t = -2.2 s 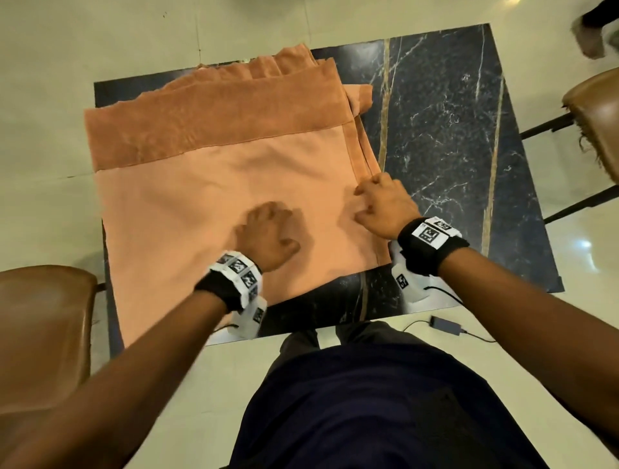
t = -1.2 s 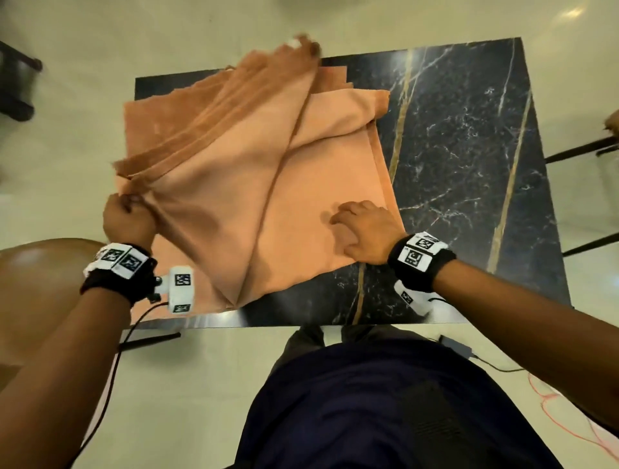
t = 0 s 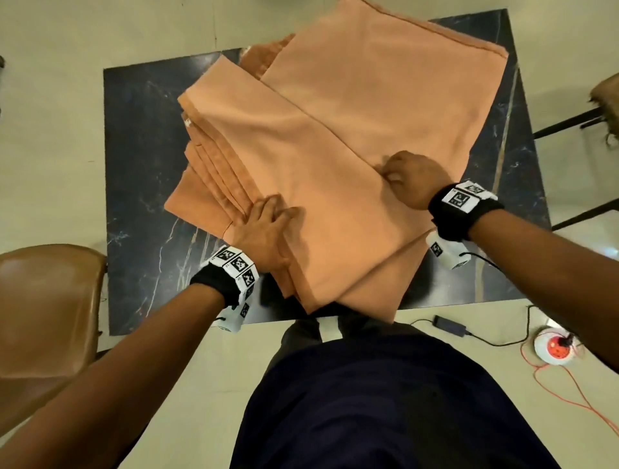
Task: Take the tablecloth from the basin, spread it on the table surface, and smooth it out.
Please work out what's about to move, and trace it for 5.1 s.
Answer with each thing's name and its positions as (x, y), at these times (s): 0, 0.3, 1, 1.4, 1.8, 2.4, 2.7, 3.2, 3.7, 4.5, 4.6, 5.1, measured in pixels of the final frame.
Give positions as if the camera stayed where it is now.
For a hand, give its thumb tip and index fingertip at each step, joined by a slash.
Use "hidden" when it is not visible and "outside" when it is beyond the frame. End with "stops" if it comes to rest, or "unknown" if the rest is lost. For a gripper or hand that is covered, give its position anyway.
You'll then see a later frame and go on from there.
orange tablecloth: (343, 155) (346, 159) (330, 189) (317, 217) (323, 192) (320, 190) (317, 179) (310, 175) (294, 180) (300, 175) (302, 172) (297, 184)
left hand: (289, 261)/(297, 208) (274, 255)/(303, 218) (266, 323)/(277, 304) (279, 357)/(280, 333) (246, 310)/(230, 278) (280, 309)/(260, 290) (288, 245)/(266, 216) (280, 209)/(259, 180) (250, 153)/(237, 131) (201, 288)/(169, 278) (197, 303)/(172, 293) (244, 300)/(233, 306)
right hand: (387, 178)/(378, 175) (396, 182)/(380, 171) (379, 188)/(379, 161) (349, 210)/(356, 175) (326, 248)/(326, 205) (307, 228)/(315, 186) (308, 203)/(313, 169) (298, 174)/(298, 141) (276, 132)/(280, 101) (258, 223)/(241, 193) (256, 242)/(234, 213) (256, 249)/(225, 211)

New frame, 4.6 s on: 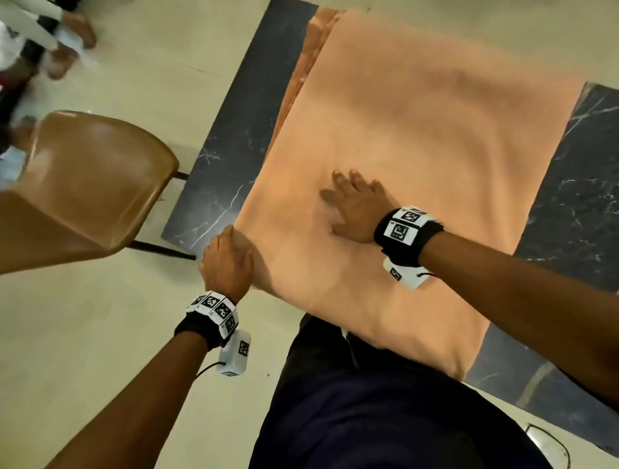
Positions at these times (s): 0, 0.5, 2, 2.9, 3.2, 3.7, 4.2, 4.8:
orange tablecloth: (406, 184) (404, 198) (381, 207) (403, 214) (411, 215) (423, 202) (410, 196) (417, 197)
left hand: (248, 253)/(231, 231) (296, 276)/(283, 276) (290, 287)/(295, 233) (290, 278)/(294, 231) (332, 239)/(334, 202) (399, 185)/(403, 142) (417, 148)/(426, 79) (474, 144)/(491, 84)
right hand: (330, 227)/(324, 189) (327, 233)/(318, 184) (335, 328)/(327, 310) (481, 351)/(481, 343) (484, 281)/(486, 267) (461, 184)/(450, 160) (523, 109)/(532, 98) (561, 113)/(568, 77)

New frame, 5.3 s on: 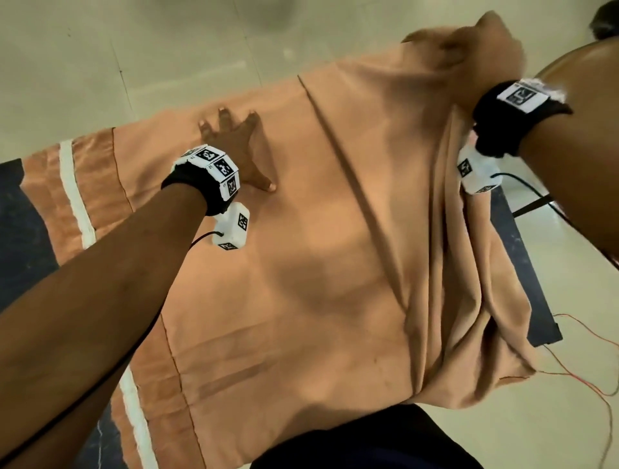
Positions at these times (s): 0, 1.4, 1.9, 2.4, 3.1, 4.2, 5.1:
orange tablecloth: (295, 247) (305, 245) (303, 233) (335, 243) (352, 256) (342, 222) (337, 255)
left hand: (276, 190)/(251, 112) (288, 178)/(308, 134) (420, 330)/(417, 274) (420, 336)/(424, 263) (437, 363)/(438, 306) (332, 137)/(310, 66) (294, 218)/(271, 189)
right hand: (433, 65)/(447, 50) (447, 196)/(439, 187) (522, 325)/(558, 298) (557, 336)/(553, 319) (532, 302)/(529, 279) (361, 83)/(360, 49) (370, 195)/(361, 157)

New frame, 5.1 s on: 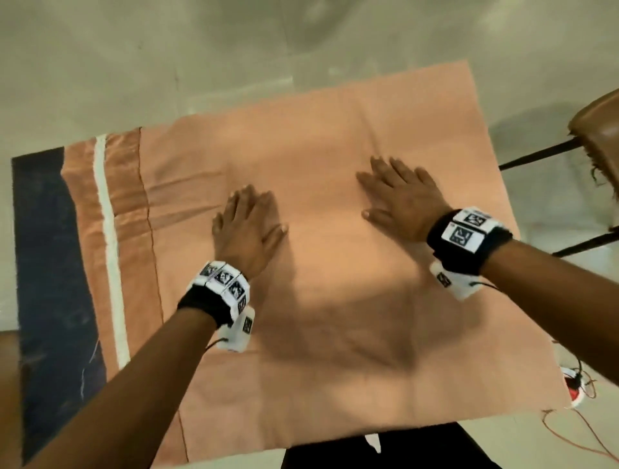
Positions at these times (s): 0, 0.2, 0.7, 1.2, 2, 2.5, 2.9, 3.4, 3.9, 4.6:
orange tablecloth: (309, 261) (309, 261) (309, 261) (304, 272) (291, 285) (283, 296) (309, 278) (326, 236) (317, 250) (272, 280)
left hand: (285, 225)/(268, 194) (251, 305)/(229, 274) (204, 462)/(174, 457) (164, 454)/(141, 451) (131, 448)/(124, 467) outside outside/(160, 449) (200, 448)/(171, 412) (204, 435)/(185, 401) (107, 437)/(97, 442)
right hand: (364, 212)/(361, 172) (374, 242)/(371, 201) (267, 402)/(248, 366) (244, 429)/(221, 392) (206, 428)/(205, 383) (197, 451)/(170, 400) (220, 456)/(218, 438) (357, 345)/(372, 315) (322, 401)/(315, 368) (169, 411)/(162, 348)

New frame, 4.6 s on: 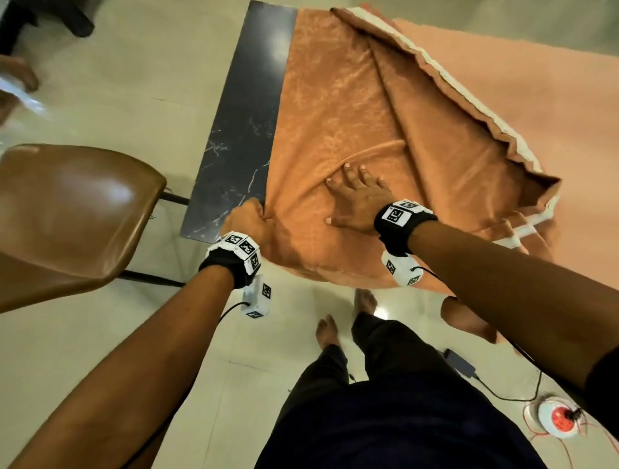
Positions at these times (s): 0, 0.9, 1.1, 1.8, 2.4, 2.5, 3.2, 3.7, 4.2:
orange tablecloth: (435, 160) (354, 129) (357, 147) (349, 162) (341, 162) (353, 174) (308, 114) (312, 130) (323, 129)
left hand: (269, 222)/(261, 221) (202, 146)/(193, 135) (234, 93)/(231, 81) (248, 6)/(254, 10) (223, 20)/(221, 52) (229, 36)/(228, 62) (171, 219)/(200, 208) (175, 241)/(178, 243) (177, 226)/(183, 218)
right hand: (326, 220)/(329, 177) (254, 104)/(249, 84) (276, 62)/(271, 47) (289, 11)/outside (330, 21)/(360, 11) (315, 29)/(350, 10) (222, 146)/(232, 122) (213, 169)/(218, 144) (202, 162)/(205, 141)

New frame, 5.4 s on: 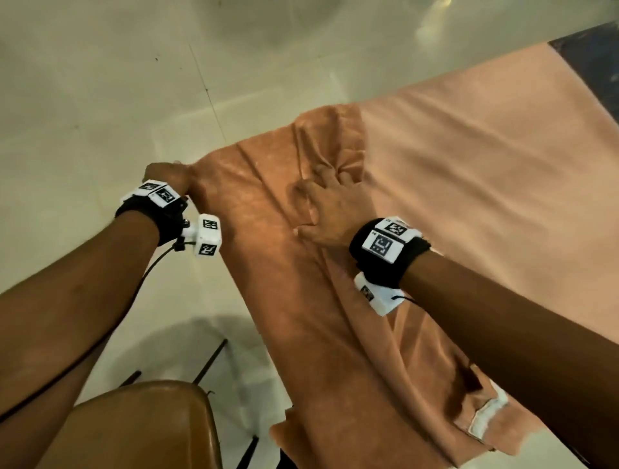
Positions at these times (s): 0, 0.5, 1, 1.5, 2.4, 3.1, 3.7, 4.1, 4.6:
orange tablecloth: (406, 237) (421, 251) (418, 256) (436, 288) (470, 307) (441, 247) (449, 272) (416, 261) (416, 242)
left hand: (193, 188)/(190, 184) (231, 190)/(242, 202) (209, 200)/(210, 207) (311, 420)/(315, 395) outside/(290, 441) outside/(357, 386) (350, 259)/(319, 214) (326, 205)/(295, 147) (327, 206)/(294, 139)
right hand: (297, 233)/(301, 187) (300, 210)/(298, 191) (278, 238)/(272, 205) (304, 217)/(299, 194) outside/(372, 451) outside/(610, 267) (430, 193)/(415, 154) (365, 136)/(380, 120) (607, 4)/outside

